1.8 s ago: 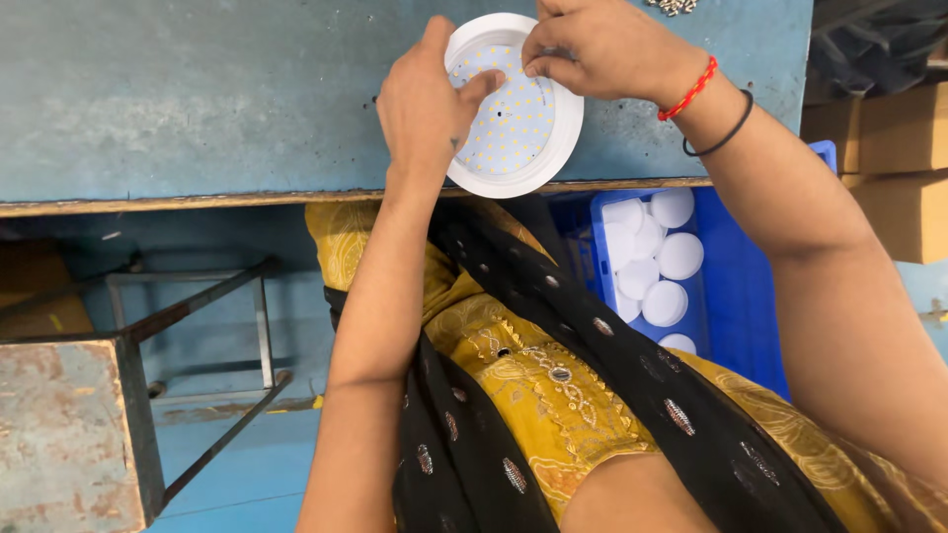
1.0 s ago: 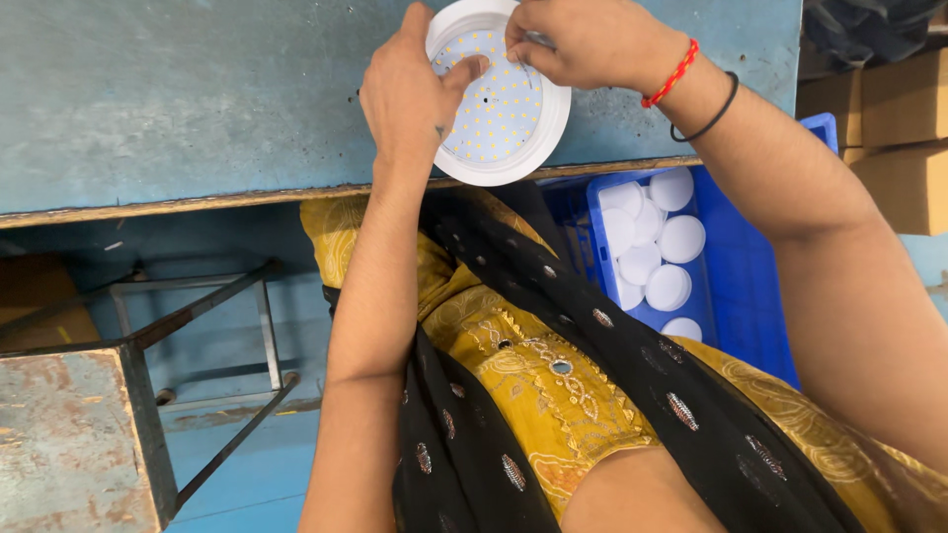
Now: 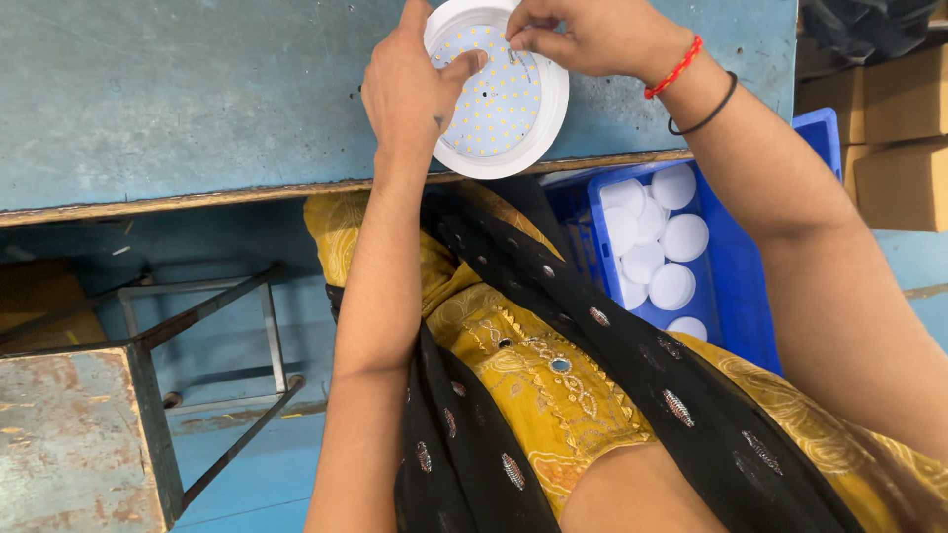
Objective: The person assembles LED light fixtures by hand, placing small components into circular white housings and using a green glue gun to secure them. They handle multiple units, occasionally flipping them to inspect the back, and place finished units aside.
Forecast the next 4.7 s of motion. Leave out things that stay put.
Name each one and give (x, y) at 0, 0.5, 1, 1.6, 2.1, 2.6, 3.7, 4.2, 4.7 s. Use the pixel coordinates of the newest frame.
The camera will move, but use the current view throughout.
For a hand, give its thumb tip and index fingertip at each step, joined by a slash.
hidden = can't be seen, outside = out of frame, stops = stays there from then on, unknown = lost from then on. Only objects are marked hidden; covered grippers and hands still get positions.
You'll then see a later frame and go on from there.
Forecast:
round white LED light housing: (490, 87) (491, 86) (489, 75) (492, 72) stops
left hand: (481, 60)/(434, 21) (483, 59)/(431, 40) (485, 46)/(432, 24) (480, 42)/outside (482, 41)/outside (482, 38)/outside (484, 36)/outside (481, 33)/(428, 4) (483, 33)/outside
right hand: (515, 45)/(516, 38) (631, 72)/(629, 62) (523, 50)/(526, 43) (529, 31)/(525, 25) (530, 37)/(525, 29) (534, 33)/(527, 23) (529, 21)/(531, 13) (520, 35)/(523, 24) (531, 24)/(535, 10)

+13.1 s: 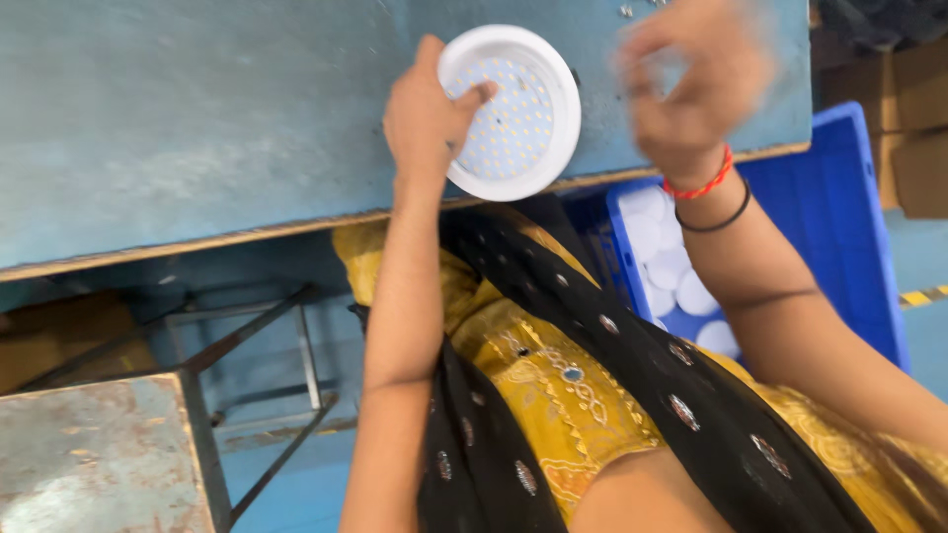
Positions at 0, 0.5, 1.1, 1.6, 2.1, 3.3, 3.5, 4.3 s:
round white LED light housing: (505, 113) (521, 111) (464, 85) (423, 66) stops
left hand: (491, 86)/(445, 63) (513, 77)/(464, 57) (450, 50)/(399, 36) (389, 0)/outside (186, 41)/(170, 19) (181, 35)/(234, 79) (187, 27)/(233, 72) (188, 40)/(200, 34)
right hand: (574, 79)/(577, 66) (537, 86)/(532, 74) (602, 21)/(606, 13) outside outside outside stops

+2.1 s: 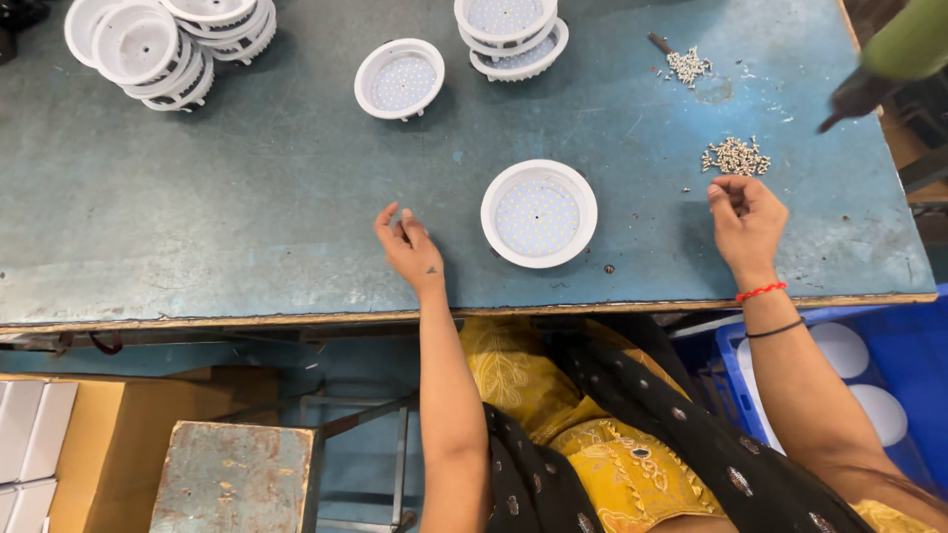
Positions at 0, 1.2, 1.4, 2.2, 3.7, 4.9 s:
left hand: (397, 202)/(392, 191) (396, 199)/(415, 223) (401, 195)/(416, 219) (400, 201)/(406, 198) (404, 197)/(417, 209) (419, 205)/(425, 217)
right hand: (709, 170)/(711, 167) (719, 165)/(717, 167) (720, 165)/(716, 167) (721, 166)/(718, 169) (724, 172)/(722, 177) (730, 179)/(728, 179)

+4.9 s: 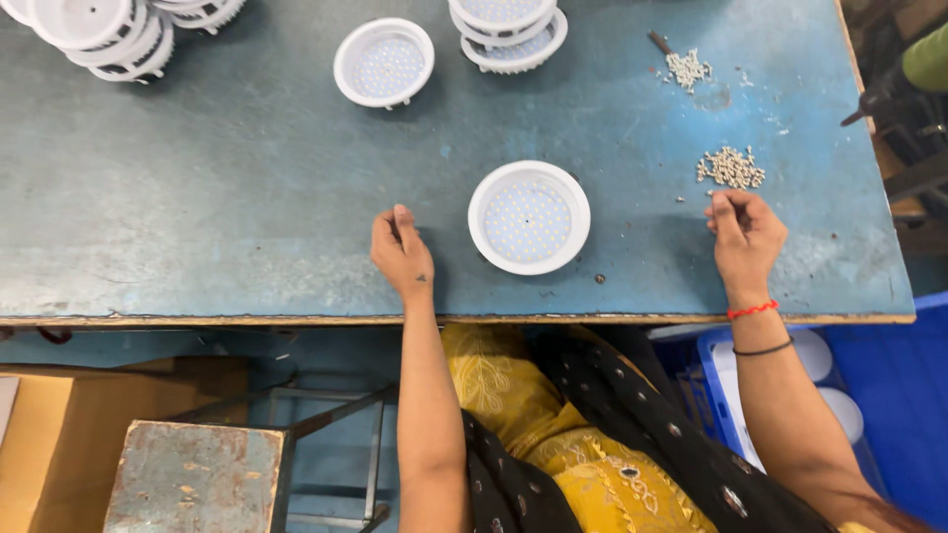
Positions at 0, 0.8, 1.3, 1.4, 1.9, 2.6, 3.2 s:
left hand: (399, 197)/(405, 209) (404, 85)/(408, 112) (460, 114)/(452, 142) (462, 116)/(453, 144) (462, 119)/(453, 148) (458, 120)/(447, 146) (444, 116)/(429, 147)
right hand: (719, 185)/(716, 185) (729, 209)/(725, 218) (738, 225)/(736, 233) (735, 225)/(734, 231) (730, 224)/(732, 232) (733, 228)/(732, 238) (716, 228)/(717, 240)

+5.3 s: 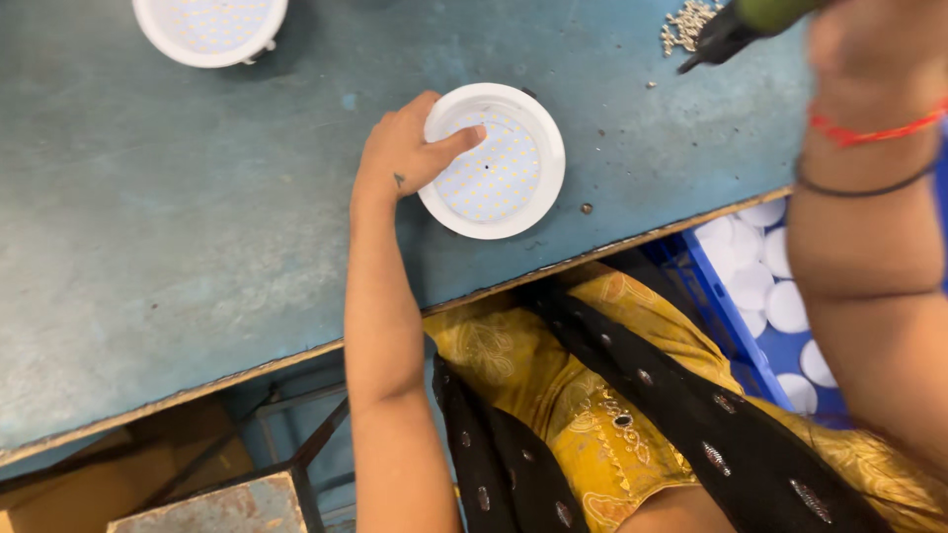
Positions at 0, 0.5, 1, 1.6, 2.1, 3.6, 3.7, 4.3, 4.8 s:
round white LED light housing: (490, 161) (512, 181) (527, 183) (531, 183) (530, 182) (518, 174) stops
green electric screwdriver: hidden (726, 58) (663, 61) (623, 71) (623, 71) hidden hidden outside outside
left hand: (479, 134)/(451, 124) (498, 150)/(483, 126) (516, 157)/(498, 131) (519, 153)/(504, 126) (520, 151)/(505, 124) (647, 343)/(651, 347) (618, 304)/(616, 304) (394, 196)/(376, 186) (392, 197)/(382, 193)

